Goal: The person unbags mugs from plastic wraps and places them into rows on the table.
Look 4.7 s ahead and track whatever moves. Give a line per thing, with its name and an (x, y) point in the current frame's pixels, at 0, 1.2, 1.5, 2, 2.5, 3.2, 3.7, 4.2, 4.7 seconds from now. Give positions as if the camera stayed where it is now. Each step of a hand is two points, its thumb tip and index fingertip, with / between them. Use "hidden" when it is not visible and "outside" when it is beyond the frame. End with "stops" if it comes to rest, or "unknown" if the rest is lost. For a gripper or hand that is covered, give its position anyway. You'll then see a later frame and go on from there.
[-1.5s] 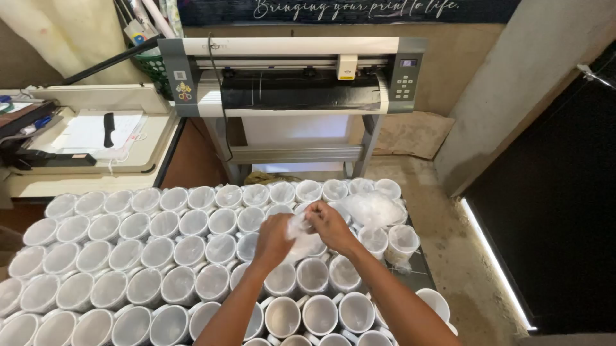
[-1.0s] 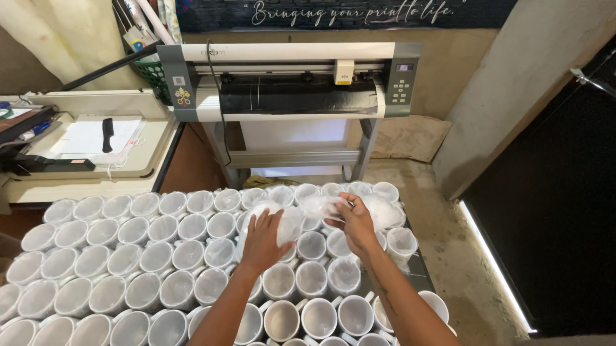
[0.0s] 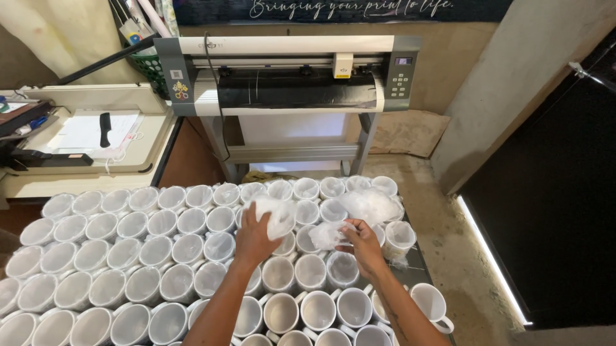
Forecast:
bundle of clear plastic bags: (272, 217) (292, 219) stops
clear plastic bag: (327, 235) (327, 244) (326, 248) (320, 243) (339, 248) (327, 235) (344, 230) (354, 236) (373, 251)
white mug with yellow logo: (427, 304) (427, 304) (427, 304) (427, 304) (427, 304) (427, 304) (427, 304) (422, 300) (418, 287)
left hand: (280, 239)/(270, 210) (293, 236)/(285, 221) (316, 245)/(314, 236) (290, 228)/(288, 232) (318, 274)/(310, 268) (293, 238)/(303, 237) (310, 240)/(316, 212) (324, 250)/(325, 219) (340, 257)/(347, 226)
right hand: (345, 228)/(344, 224) (343, 236)/(341, 231) (335, 242)/(334, 236) (357, 246)/(356, 235) (363, 224)/(360, 223) (350, 237)/(348, 218) (361, 238)/(359, 221) (412, 319)/(424, 279) (407, 303)/(423, 268)

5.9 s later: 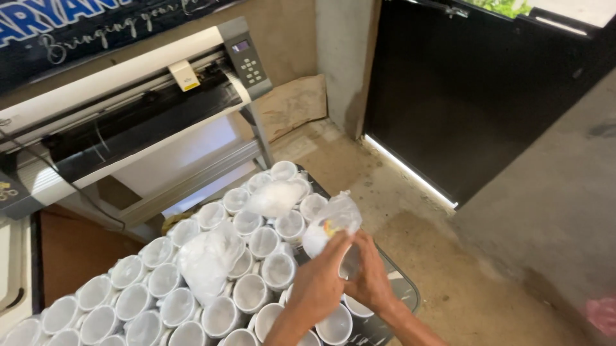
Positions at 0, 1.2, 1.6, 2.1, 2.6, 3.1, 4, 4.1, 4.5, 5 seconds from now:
clear plastic bag: (333, 222) (317, 243) (297, 268) (287, 286) (283, 282) (284, 287) (253, 261) (260, 262) (284, 225) (276, 231)
white mug with yellow logo: (328, 237) (312, 234) (273, 272) (269, 293) (263, 290) (272, 296) (280, 269) (277, 261) (274, 226) (270, 232)
left hand: (337, 272)/(344, 233) (272, 263)/(251, 239) (246, 259)/(265, 242) (233, 251)/(253, 246) (252, 268)/(272, 260) (268, 267)/(271, 253) (313, 274)/(304, 261) (324, 268)/(325, 267) (303, 284)/(272, 263) (277, 277)/(275, 276)
right hand: (330, 276)/(348, 235) (315, 246)/(325, 217) (291, 278)/(301, 228) (331, 304)/(298, 283) (302, 306)/(275, 289) (292, 319)/(282, 258) (313, 295)/(304, 272) (312, 287)/(300, 264) (286, 236)/(305, 216) (294, 236)/(299, 218)

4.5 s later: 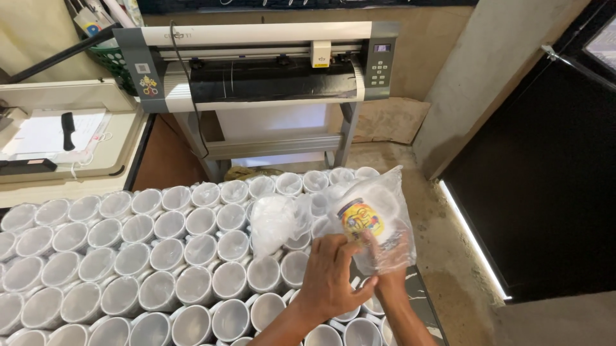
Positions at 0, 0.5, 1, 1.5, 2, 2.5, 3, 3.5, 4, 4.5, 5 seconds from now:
clear plastic bag: (372, 221) (359, 222) (358, 235) (352, 273) (341, 271) (324, 277) (310, 254) (318, 254) (324, 258) (323, 267) (330, 262)
white mug with yellow logo: (364, 217) (359, 221) (356, 222) (334, 267) (330, 267) (323, 282) (312, 271) (317, 267) (327, 270) (326, 275) (326, 277)
left hand: (372, 280)/(357, 247) (345, 263)/(346, 261) (358, 302)/(361, 293) (317, 233)/(322, 233) (305, 251)/(322, 248) (295, 261)/(324, 256) (287, 253)/(313, 247) (292, 255)/(316, 247) (306, 261)/(332, 252) (302, 257)/(327, 252) (301, 256)/(328, 251)
right hand: (364, 232)/(385, 223) (374, 235)/(379, 223) (372, 233)/(363, 217) (337, 294)/(351, 252) (326, 286)/(342, 242) (340, 233)/(335, 221) (329, 280)/(318, 268) (319, 273)/(329, 232) (343, 238)/(342, 236) (317, 270)/(325, 259) (346, 275)/(362, 190)

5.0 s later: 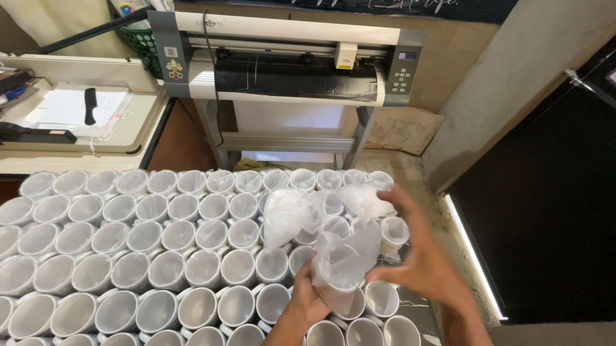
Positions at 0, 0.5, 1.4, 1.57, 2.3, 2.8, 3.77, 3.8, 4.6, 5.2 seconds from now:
clear plastic bag: (344, 261) (345, 262) (331, 276) (331, 272) (331, 264) (325, 261) (334, 261) (334, 261) (343, 272) (348, 270)
white mug with yellow logo: (338, 276) (339, 277) (336, 276) (336, 277) (333, 269) (326, 264) (336, 262) (336, 262) (346, 277) (352, 268)
left hand: (315, 253)/(342, 250) (318, 256)/(345, 251) (313, 255)/(347, 259) (313, 256)/(343, 258) (307, 252)/(328, 251) (299, 250)/(323, 247) (308, 254)/(329, 251) (307, 253)/(329, 250) (321, 258)/(338, 252) (332, 237)/(353, 249)
right hand: (367, 275)/(390, 192) (373, 228)/(384, 218) (319, 282)/(334, 270) (329, 274)/(338, 264) (325, 303)/(334, 279) (326, 292)/(338, 270) (344, 285)/(353, 264) (347, 288)/(358, 266) (348, 254)/(356, 241) (352, 301)/(348, 242)

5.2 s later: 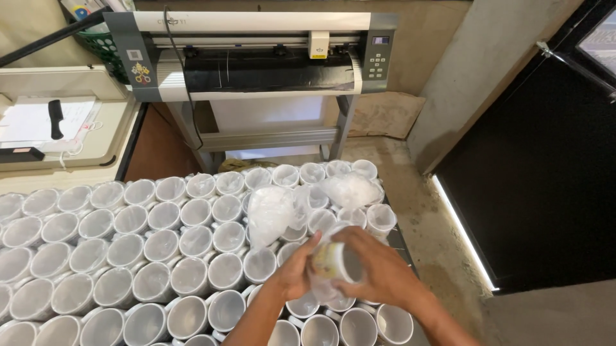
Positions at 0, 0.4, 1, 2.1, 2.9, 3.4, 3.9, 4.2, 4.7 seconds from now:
clear plastic bag: (332, 263) (369, 245) (356, 249) stops
white mug with yellow logo: (336, 261) (373, 241) (358, 248) stops
clear plastic bag: hidden hidden hidden hidden hidden hidden (286, 216) (320, 222) (341, 283)
left hand: (316, 232)/(338, 242) (326, 268)/(320, 247) (320, 278)/(317, 256) (319, 278)/(316, 257) (308, 258)/(304, 240) (275, 240)/(256, 199) (271, 233)/(267, 214) (294, 245)/(273, 208) (327, 262)/(328, 262)
right hand: (337, 295)/(329, 236) (367, 249)/(384, 220) (340, 253)/(363, 229) (348, 269)/(361, 245) (334, 225)/(328, 220) (276, 225)/(273, 216) (296, 207)/(303, 203) (336, 216)/(337, 210) (354, 279)/(355, 279)

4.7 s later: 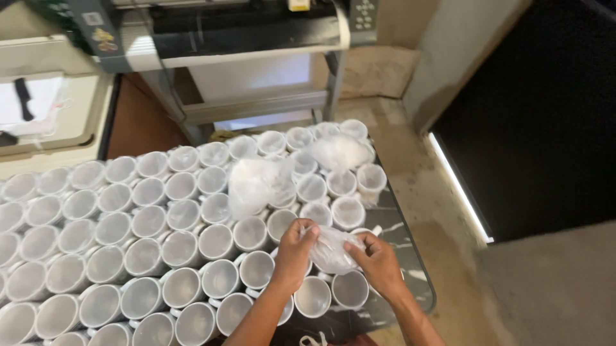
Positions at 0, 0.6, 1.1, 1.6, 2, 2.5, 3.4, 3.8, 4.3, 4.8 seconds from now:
clear plastic bag: (334, 250) (359, 299) (364, 314) (385, 256) (373, 232) (339, 240) (345, 246) (341, 257) (335, 224) (354, 205)
white mug with yellow logo: (362, 240) (362, 240) (362, 240) (362, 240) (362, 240) (362, 240) (420, 217) (353, 242) (348, 232) (357, 210)
left hand: (319, 231)/(321, 230) (340, 270)/(342, 266) (335, 276)/(353, 272) (366, 286)/(348, 268) (369, 274)/(350, 266) (305, 238)/(311, 218) (311, 242)/(314, 215) (320, 250)/(326, 214) (351, 259)/(365, 232) (344, 268)/(354, 244)
right hand: (347, 246)/(348, 246) (397, 292)/(394, 298) (401, 291)/(397, 297) (410, 282)/(419, 271) (381, 256)/(394, 213) (386, 228)/(385, 216) (445, 218)/(440, 203) (380, 244)/(365, 219) (365, 255)/(363, 251) (365, 219)/(372, 200)

